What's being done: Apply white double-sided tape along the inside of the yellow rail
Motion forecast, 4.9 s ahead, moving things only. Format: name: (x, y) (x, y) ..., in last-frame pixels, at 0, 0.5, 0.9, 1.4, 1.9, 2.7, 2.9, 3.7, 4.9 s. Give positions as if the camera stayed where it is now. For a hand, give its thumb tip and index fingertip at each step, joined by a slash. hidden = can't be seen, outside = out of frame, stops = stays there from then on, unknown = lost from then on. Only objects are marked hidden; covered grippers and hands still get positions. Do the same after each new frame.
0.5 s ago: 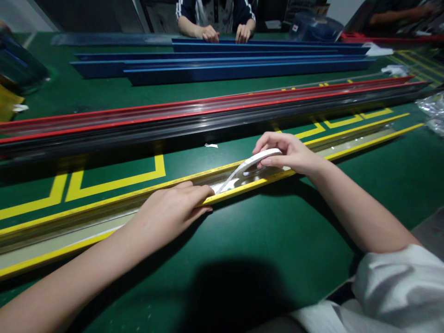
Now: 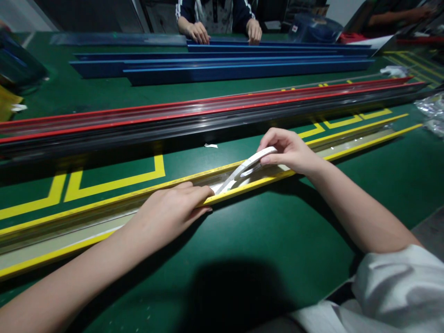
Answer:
white double-sided tape roll: (255, 164) (261, 159) (261, 154) (265, 153) (267, 151) (267, 153) (267, 153) (265, 155) (264, 149)
left hand: (206, 208)/(210, 198) (207, 207)/(209, 198) (207, 207)/(210, 199) (208, 207)/(210, 198) (224, 199)/(221, 189) (224, 200)/(218, 194) (225, 202)/(219, 194) (228, 201)/(224, 190) (227, 202)/(226, 190)
right hand: (261, 165)/(261, 153) (263, 155)/(259, 147) (267, 146)/(264, 139) (268, 147)/(268, 140) (270, 145)/(271, 139) (270, 145)/(270, 140) (269, 146)/(270, 141) (267, 151)/(267, 145) (272, 137)/(267, 135)

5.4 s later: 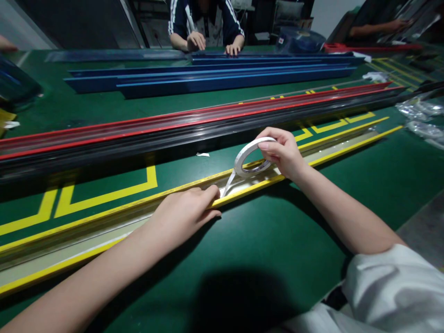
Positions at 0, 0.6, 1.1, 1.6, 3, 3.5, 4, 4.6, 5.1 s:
white double-sided tape roll: (255, 157) (252, 164) (246, 169) (244, 169) (245, 172) stops
yellow rail: (214, 191) (208, 193) (199, 196) stops
left hand: (217, 209)/(215, 202) (198, 216)/(195, 212) (201, 217)/(191, 204) (204, 212)/(192, 208) (206, 213)/(201, 208) (206, 214)/(202, 208) (206, 214)/(204, 204) (206, 213)/(207, 203) (206, 213)/(209, 203)
right hand: (258, 146)/(258, 145) (255, 155)/(252, 153) (243, 163)/(241, 160) (243, 162)/(242, 160) (242, 168)/(240, 164) (241, 168)/(239, 164) stops

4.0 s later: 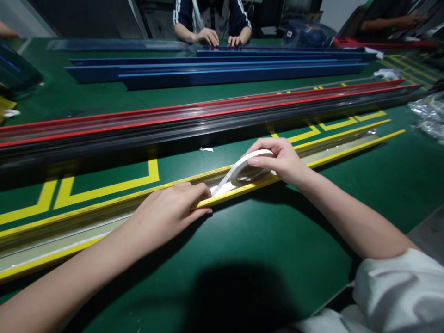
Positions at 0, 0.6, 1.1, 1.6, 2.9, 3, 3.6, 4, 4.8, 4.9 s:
left hand: (210, 210)/(207, 201) (210, 210)/(211, 199) (210, 210)/(213, 199) (209, 211)/(216, 198) stops
right hand: (248, 164)/(246, 160) (248, 165)/(245, 160) (248, 166)/(245, 162) (247, 168)/(244, 163) (248, 169)/(244, 164) (248, 169)/(244, 164) stops

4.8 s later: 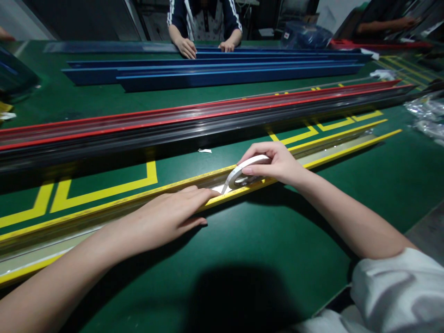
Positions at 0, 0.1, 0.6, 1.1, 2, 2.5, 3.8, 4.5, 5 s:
yellow rail: (201, 192) (201, 192) (201, 192) (201, 192) (201, 194) (188, 198) stops
right hand: (244, 174)/(241, 167) (244, 174)/(242, 167) (244, 174)/(246, 165) (245, 178)/(239, 170) (252, 157)/(250, 151) (253, 163)/(251, 156) (251, 164)/(247, 157) (250, 165)/(246, 159) (249, 168)/(246, 161)

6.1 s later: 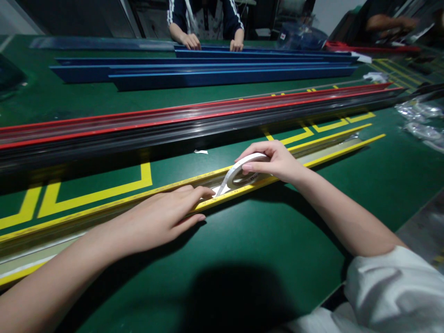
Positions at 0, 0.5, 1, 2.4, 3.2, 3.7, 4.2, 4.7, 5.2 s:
left hand: (206, 217)/(214, 199) (205, 216)/(217, 195) (221, 207)/(214, 202) (225, 205)/(220, 189) (225, 205)/(218, 191) (225, 204)/(221, 189) (224, 203)/(220, 190) (223, 204)/(222, 189) (222, 205)/(222, 194)
right hand: (245, 171)/(238, 163) (245, 172)/(237, 164) (246, 173)/(238, 164) (246, 172)/(238, 165) (245, 169)/(244, 162) (255, 154)/(255, 163) (254, 154)/(254, 164) (252, 151)/(250, 161) (252, 151)/(252, 161)

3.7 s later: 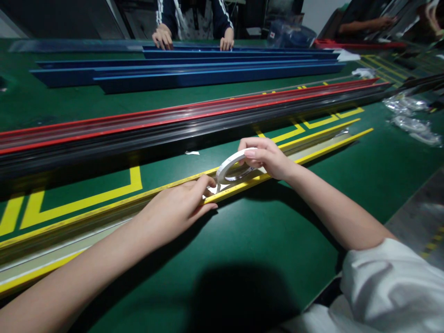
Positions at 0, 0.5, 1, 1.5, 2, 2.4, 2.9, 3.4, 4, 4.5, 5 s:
yellow rail: (174, 203) (174, 203) (174, 203) (174, 203) (168, 201) (157, 204) stops
left hand: (217, 204)/(213, 190) (216, 204)/(212, 191) (215, 205)/(213, 190) (214, 206)/(214, 195) (202, 208)/(200, 207) (186, 215)/(182, 211) (200, 208)/(195, 201) (200, 208)/(195, 201) (201, 209)/(198, 201) (201, 209)/(200, 203) (202, 210)/(201, 203)
right hand: (243, 153)/(245, 162) (242, 154)/(243, 164) (240, 150)/(240, 161) (241, 150)/(242, 160) (245, 151)/(245, 160) (239, 159)/(239, 163) (237, 158)/(238, 163) (236, 160)/(238, 165) (236, 162)/(236, 166) (236, 164)/(235, 166) (236, 166)/(235, 167)

